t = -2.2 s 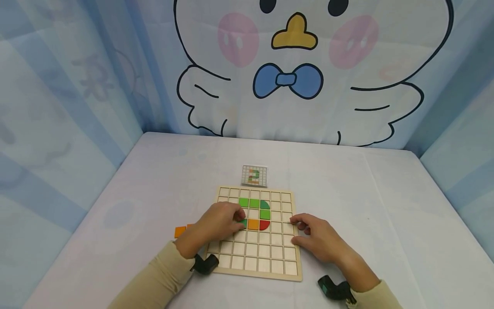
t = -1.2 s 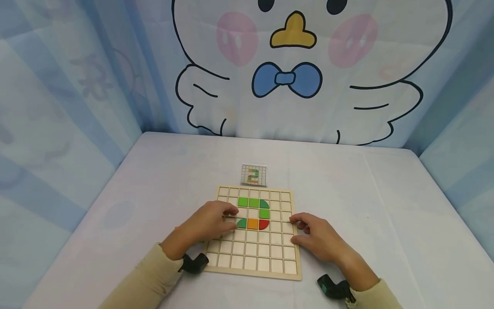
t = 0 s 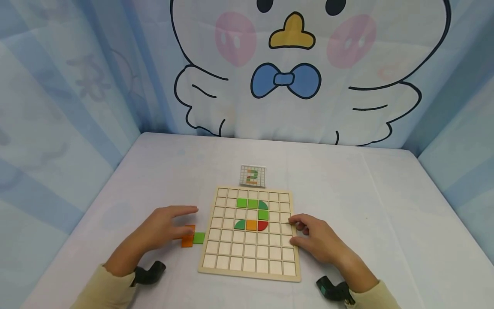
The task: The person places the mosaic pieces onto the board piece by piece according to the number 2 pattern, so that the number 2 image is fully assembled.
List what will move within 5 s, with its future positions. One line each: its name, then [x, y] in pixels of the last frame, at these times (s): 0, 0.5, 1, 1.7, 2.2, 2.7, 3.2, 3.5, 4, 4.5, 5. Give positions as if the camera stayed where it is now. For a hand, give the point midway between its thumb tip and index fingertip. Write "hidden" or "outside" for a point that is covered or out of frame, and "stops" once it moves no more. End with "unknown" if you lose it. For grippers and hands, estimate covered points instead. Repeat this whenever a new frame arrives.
orange square tile: [178, 233] [178, 233] [178, 232] [178, 230] [183, 224] [199, 225] [212, 229] [220, 230] [228, 231] [232, 233] [234, 235]
left hand: [199, 220] [186, 229] [182, 231] [182, 229] [187, 224] [202, 225] [216, 228] [223, 229] [231, 230] [235, 232] [237, 233]

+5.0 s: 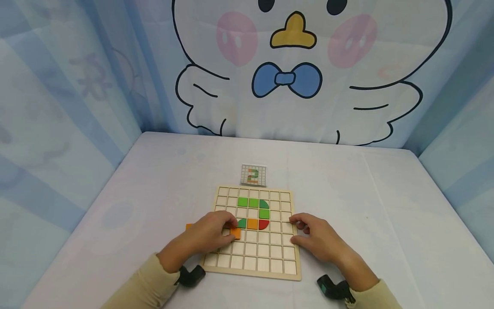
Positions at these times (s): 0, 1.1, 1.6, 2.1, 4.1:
left hand: [238, 232] [238, 232] [238, 233] [239, 232] [195, 223]

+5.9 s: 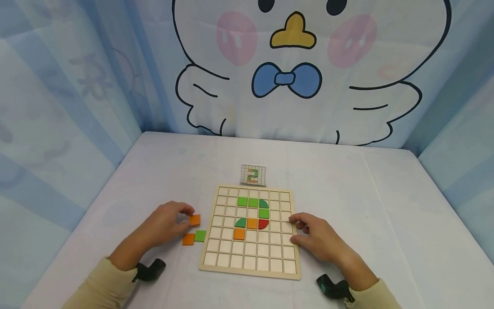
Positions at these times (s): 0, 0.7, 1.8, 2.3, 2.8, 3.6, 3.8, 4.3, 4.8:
orange square tile: [194, 221] [215, 223] [230, 239] [231, 243] [233, 246] [237, 246] stops
left hand: [195, 219] [215, 222] [231, 238] [232, 240] [234, 244] stops

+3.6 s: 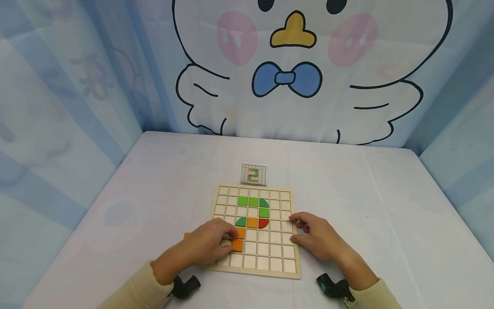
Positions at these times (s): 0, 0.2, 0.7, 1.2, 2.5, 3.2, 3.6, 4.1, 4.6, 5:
light green square tile: [200, 235] [200, 235] [200, 235] [200, 235] [200, 235] [200, 234] [200, 233] [204, 228] [224, 232] [236, 232]
left hand: [237, 242] [239, 242] [239, 242] [238, 242] [207, 226] [206, 231] [206, 232] [209, 227] [229, 230] [241, 231]

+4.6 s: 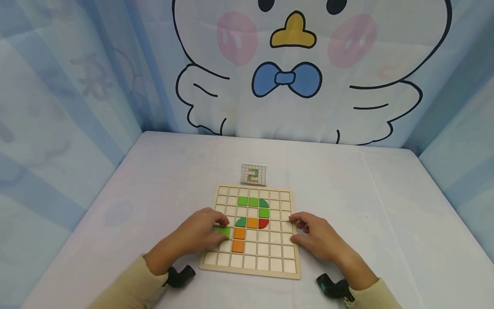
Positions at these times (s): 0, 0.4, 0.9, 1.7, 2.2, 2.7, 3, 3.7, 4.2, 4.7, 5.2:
light green square tile: [224, 233] [236, 232] [245, 232] [251, 245] stops
left hand: [229, 231] [241, 231] [249, 231] [255, 242] [256, 245] [256, 245] [255, 242] [240, 235] [222, 233] [205, 232] [197, 233]

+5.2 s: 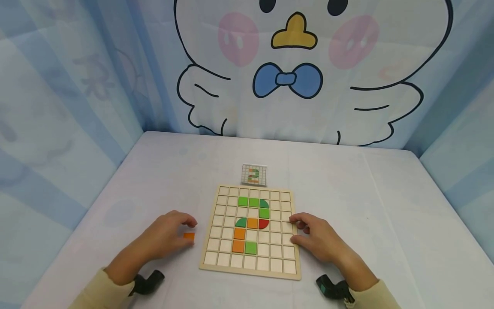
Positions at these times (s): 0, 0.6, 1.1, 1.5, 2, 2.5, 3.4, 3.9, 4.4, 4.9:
orange square tile: [189, 237] [189, 238] [193, 234] [202, 232] [218, 232] [235, 233] [260, 245] [264, 250] stops
left hand: [197, 233] [194, 237] [198, 233] [207, 231] [223, 231] [240, 231] [263, 243] [268, 248] stops

